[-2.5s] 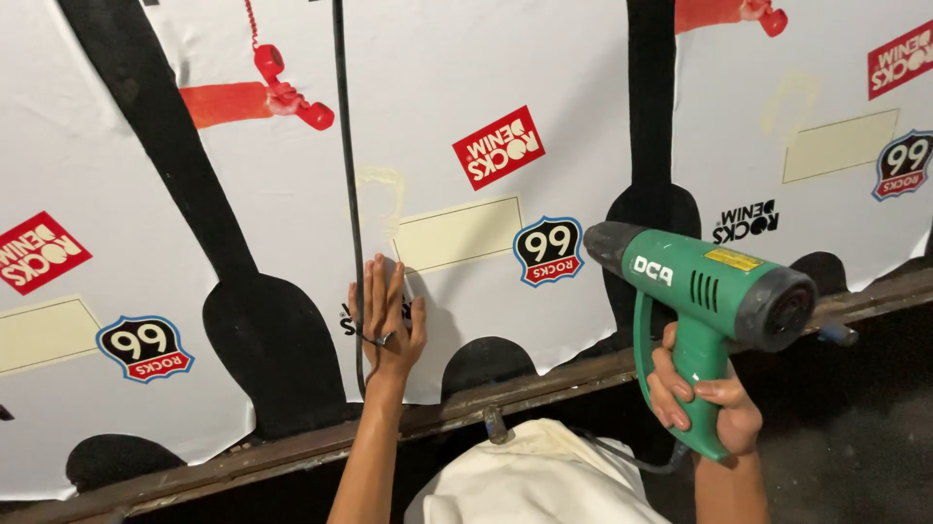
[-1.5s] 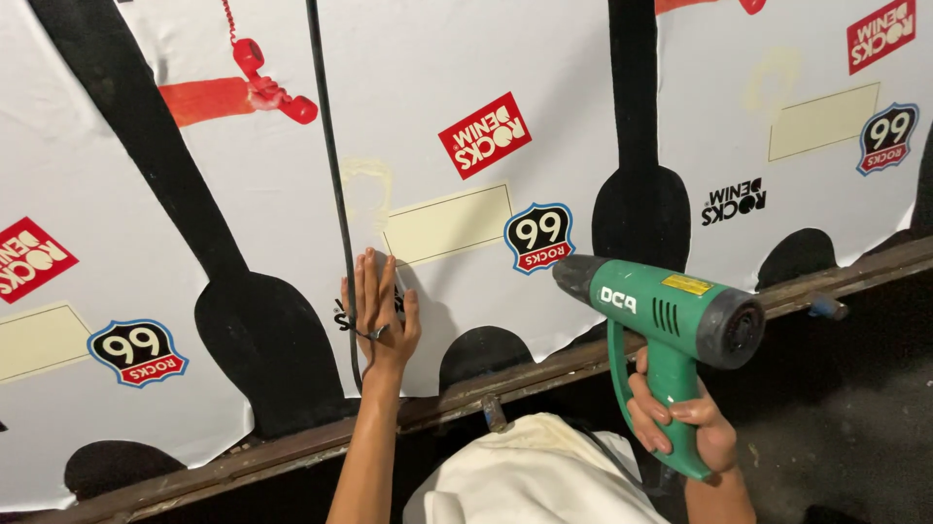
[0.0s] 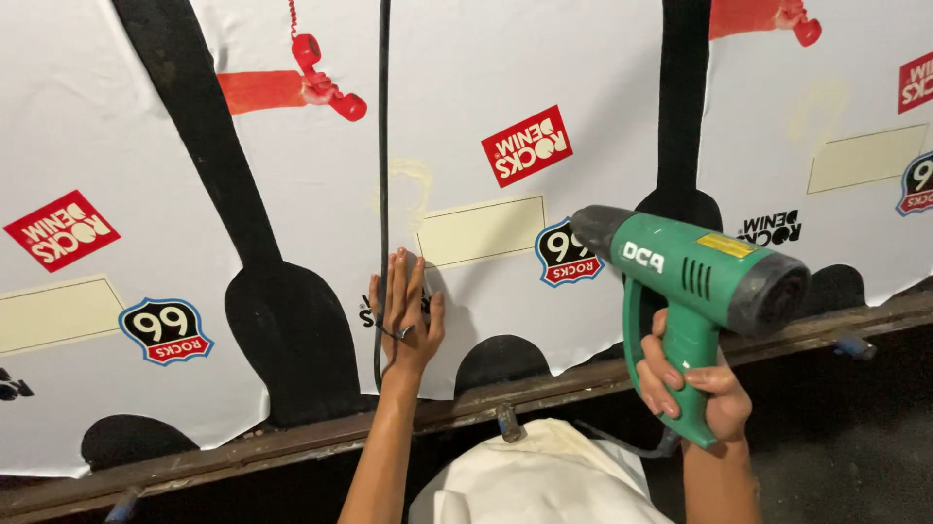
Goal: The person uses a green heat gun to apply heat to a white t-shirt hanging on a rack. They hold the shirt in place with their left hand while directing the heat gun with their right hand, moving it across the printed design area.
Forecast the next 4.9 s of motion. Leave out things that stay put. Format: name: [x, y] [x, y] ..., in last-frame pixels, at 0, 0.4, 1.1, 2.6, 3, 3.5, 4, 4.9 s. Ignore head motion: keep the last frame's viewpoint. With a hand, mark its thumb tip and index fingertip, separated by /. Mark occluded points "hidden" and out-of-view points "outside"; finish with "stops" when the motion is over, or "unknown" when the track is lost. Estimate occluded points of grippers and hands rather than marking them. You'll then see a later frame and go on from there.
green heat gun: [691, 279] [722, 284] [709, 337] [679, 293] [716, 276] [727, 308] [685, 343] [684, 297]
right hand: [688, 372]/[657, 335] [718, 378]/[686, 340] [707, 428]/[677, 389] [677, 385]/[648, 350] [707, 369]/[677, 333] [723, 401]/[691, 366] [692, 433]/[659, 396] [681, 395]/[650, 353]

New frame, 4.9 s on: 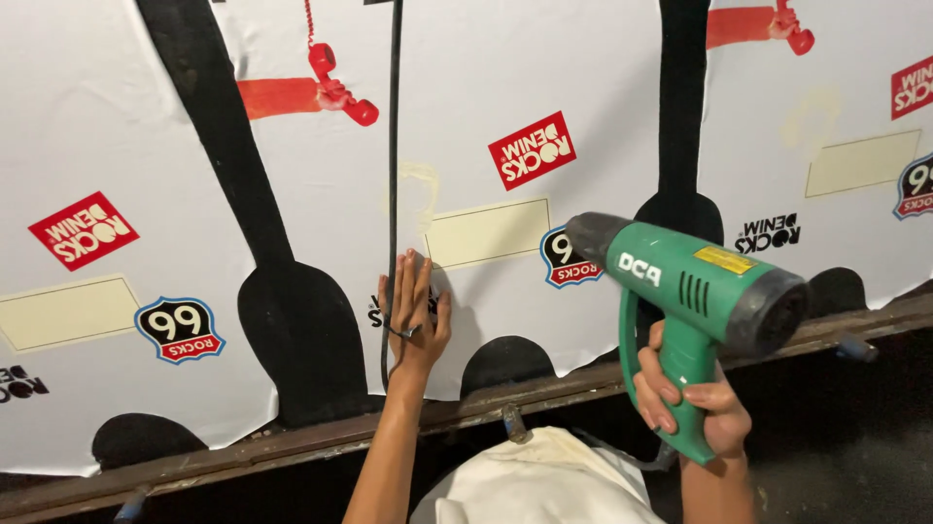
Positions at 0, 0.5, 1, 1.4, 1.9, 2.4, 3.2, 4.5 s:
green heat gun: [687, 294] [718, 330] [630, 356] [691, 342] [675, 344] [539, 378] [198, 455] [96, 420]
black power cord: [394, 201] [399, 191] [399, 168] [401, 145] [390, 149] [250, 208] outside outside
left hand: [441, 290]/[428, 261] [441, 291]/[428, 261] [437, 290]/[424, 261] [438, 293]/[426, 261] [415, 315]/[382, 289] [265, 410]/[213, 390] outside [49, 380]/[6, 357]
right hand: [685, 389]/[654, 349] [698, 426]/[679, 384] [628, 448]/[602, 403] [668, 431]/[652, 386] [658, 429]/[649, 392] [526, 476]/[514, 422] outside/[192, 511] [54, 521]/[86, 473]

